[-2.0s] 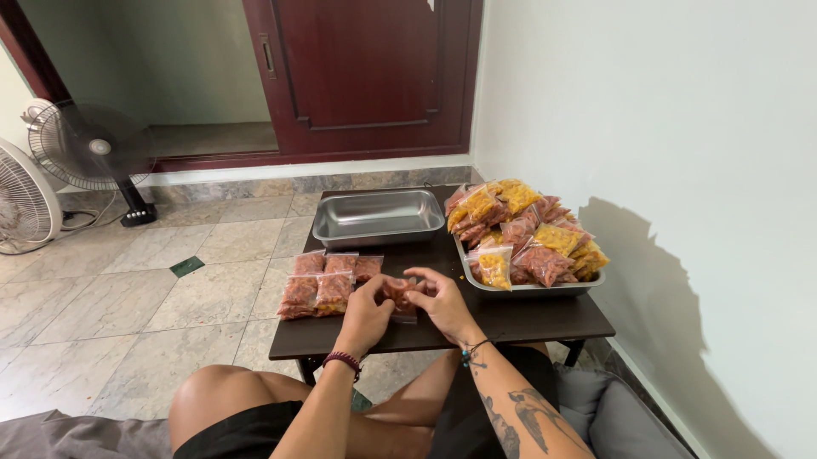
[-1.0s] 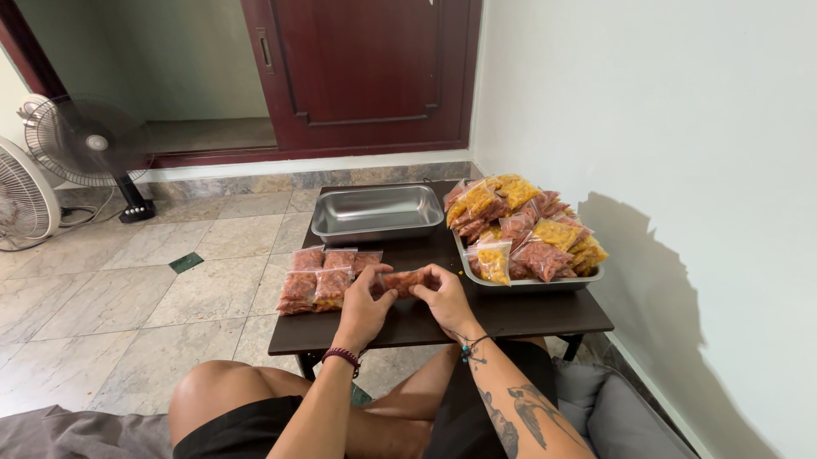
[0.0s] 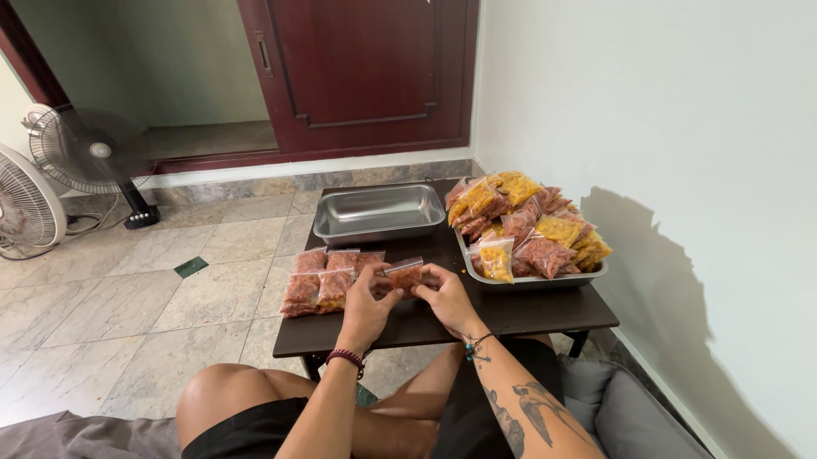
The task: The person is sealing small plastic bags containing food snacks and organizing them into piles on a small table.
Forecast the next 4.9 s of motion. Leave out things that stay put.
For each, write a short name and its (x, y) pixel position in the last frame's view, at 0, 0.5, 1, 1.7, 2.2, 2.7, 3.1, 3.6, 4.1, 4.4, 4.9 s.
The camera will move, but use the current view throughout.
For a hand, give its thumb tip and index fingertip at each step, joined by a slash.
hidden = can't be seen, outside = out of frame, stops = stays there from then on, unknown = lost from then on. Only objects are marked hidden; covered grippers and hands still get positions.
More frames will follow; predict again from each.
small zip bag of red snacks: (405, 277) (404, 280) (409, 281) (403, 284) (405, 289) (404, 295) (412, 297) (412, 282) (411, 280) (410, 284) (408, 292)
left hand: (401, 292)/(392, 267) (402, 289)/(399, 281) (402, 296)/(401, 281) (400, 291)/(398, 279) (406, 291)/(401, 282) (401, 289)/(404, 280) (409, 298)/(408, 291) (407, 308)/(409, 288) (406, 293)/(398, 272) (405, 300)/(398, 270) (401, 292)/(404, 289)
right hand: (408, 288)/(406, 275) (406, 286)/(406, 281) (414, 285)/(412, 276) (406, 287)/(403, 280) (408, 286)/(406, 280) (411, 293)/(408, 280) (416, 292)/(417, 273) (405, 282)/(418, 262) (424, 280)/(421, 262) (411, 287)/(411, 269) (407, 290)/(409, 271)

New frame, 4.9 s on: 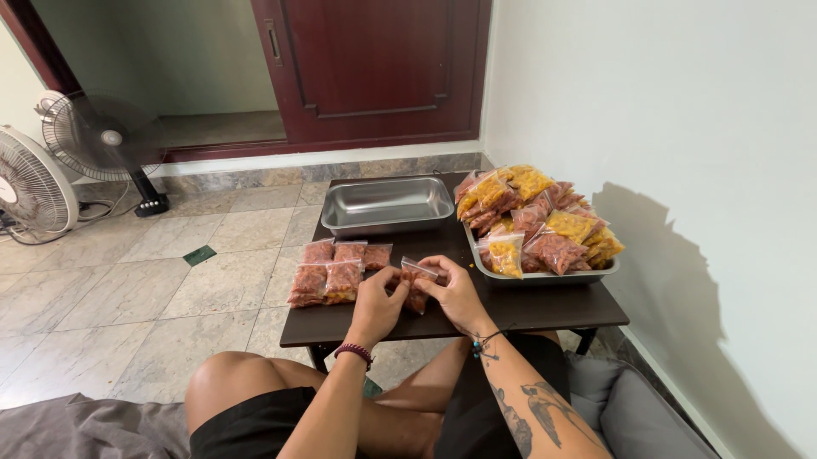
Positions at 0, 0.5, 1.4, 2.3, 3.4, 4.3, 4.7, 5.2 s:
small zip bag of red snacks: (416, 284) (417, 285) (412, 281) (413, 279) (407, 281) (293, 236) (321, 247) (324, 247)
left hand: (409, 284)/(412, 282) (411, 282)/(412, 286) (407, 288)/(408, 270) (409, 286)/(405, 254) (412, 291)/(405, 278) (301, 233)/(296, 229) (327, 246)/(322, 243) (324, 251)/(327, 253)
right hand: (415, 283)/(417, 263) (420, 279)/(418, 263) (423, 277)/(421, 261) (415, 287)/(414, 268) (414, 281)/(414, 266) (429, 268)/(430, 253) stops

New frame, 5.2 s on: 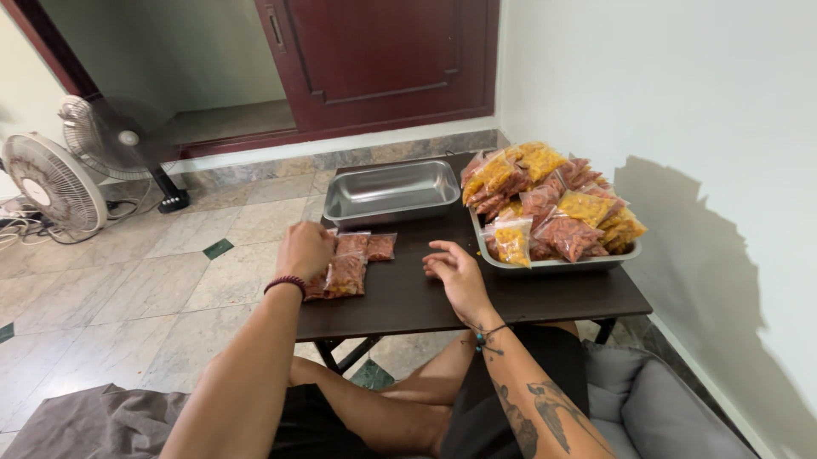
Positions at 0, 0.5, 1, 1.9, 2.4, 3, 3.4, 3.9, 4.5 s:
small zip bag of red snacks: (568, 237) (568, 237) (574, 237) (454, 204) (443, 245) (428, 258) (429, 263) (434, 269) (433, 274)
left hand: (328, 245)/(332, 246) (489, 226)/(505, 203) (598, 269)/(590, 249) (454, 200)/(453, 182) (440, 249)/(427, 215) (416, 253)/(413, 252) (424, 259)/(429, 258) (427, 258)/(431, 267) (431, 268)/(421, 275)
right hand: (431, 262)/(429, 244) (431, 269)/(426, 265) (430, 263)/(429, 247) (443, 252)/(435, 240) (468, 235)/(448, 235) (439, 255)/(439, 255) (435, 260)/(427, 254) (440, 259)/(426, 256) (439, 264)/(429, 262)

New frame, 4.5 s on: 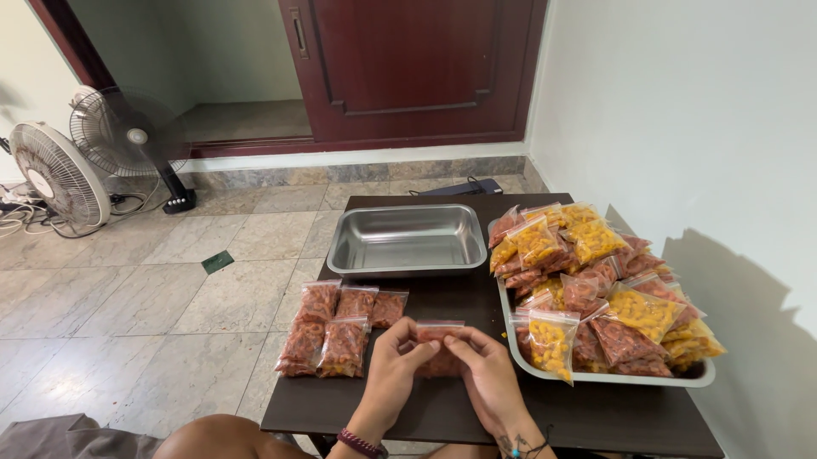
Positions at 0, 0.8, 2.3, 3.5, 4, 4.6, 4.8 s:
small zip bag of red snacks: (438, 348) (436, 338) (427, 330) (426, 342) (429, 331) (429, 348) (427, 339)
left hand: (437, 343)/(423, 351) (438, 329)/(436, 336) (432, 338)/(420, 311) (428, 339)/(429, 326) (419, 347)/(428, 326) (415, 332)/(409, 299) (426, 337)/(415, 301)
right hand: (447, 337)/(435, 333) (443, 333)/(439, 320) (435, 329)/(435, 312) (438, 337)/(435, 326) (435, 334)/(456, 297) (422, 341)/(429, 316) (432, 336)/(435, 318)

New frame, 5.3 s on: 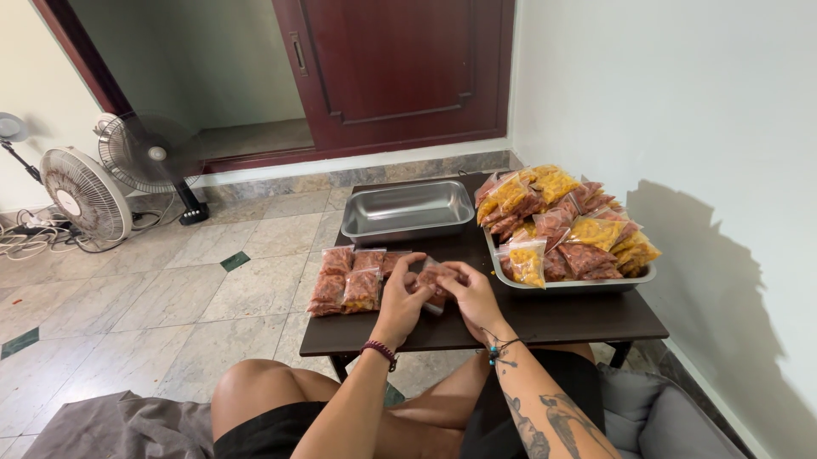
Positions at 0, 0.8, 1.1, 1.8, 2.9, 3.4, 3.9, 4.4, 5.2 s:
small zip bag of red snacks: (434, 283) (432, 280) (434, 283) (433, 274) (432, 268) (365, 253) stops
left hand: (434, 287)/(428, 256) (427, 278)/(412, 248) (427, 283)/(413, 249) (431, 280)/(417, 252) (383, 305)/(374, 289) (381, 307)/(373, 287) (377, 309)/(372, 288) (377, 308)/(371, 279) (376, 308)/(366, 279)
right hand: (439, 278)/(440, 264) (430, 281)/(430, 274) (432, 277)/(431, 273) (433, 280)/(431, 269) (435, 269)/(456, 249) (367, 243)/(373, 238) (369, 245)/(366, 243) (421, 226)/(417, 208) (554, 229)/(549, 209)

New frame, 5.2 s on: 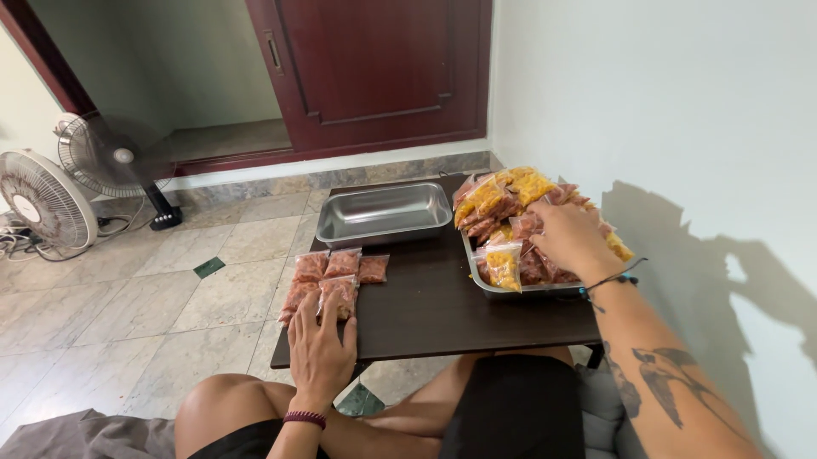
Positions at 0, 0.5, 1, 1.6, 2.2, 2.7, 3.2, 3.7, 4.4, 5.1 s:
small zip bag of red snacks: (530, 223) (521, 213) (444, 270) (414, 280) (411, 281) (406, 288) (413, 304) (418, 307) (415, 304) (415, 299)
left hand: (352, 321)/(341, 291) (362, 317)/(357, 296) (433, 273)/(443, 274) (427, 280)/(423, 286) (420, 283)/(413, 286) (405, 273)/(394, 262) (410, 280)/(407, 276) (417, 293)/(414, 286) (420, 304)/(406, 283) (412, 289)/(399, 276)
right hand: (533, 235)/(528, 214) (537, 194)/(527, 180) (450, 247)/(431, 224) (418, 275)/(418, 235) (420, 272)/(420, 260) (414, 293)/(413, 290) (415, 289)/(415, 291) (419, 288)/(416, 285) (421, 288)/(421, 280) (414, 293)/(412, 292)

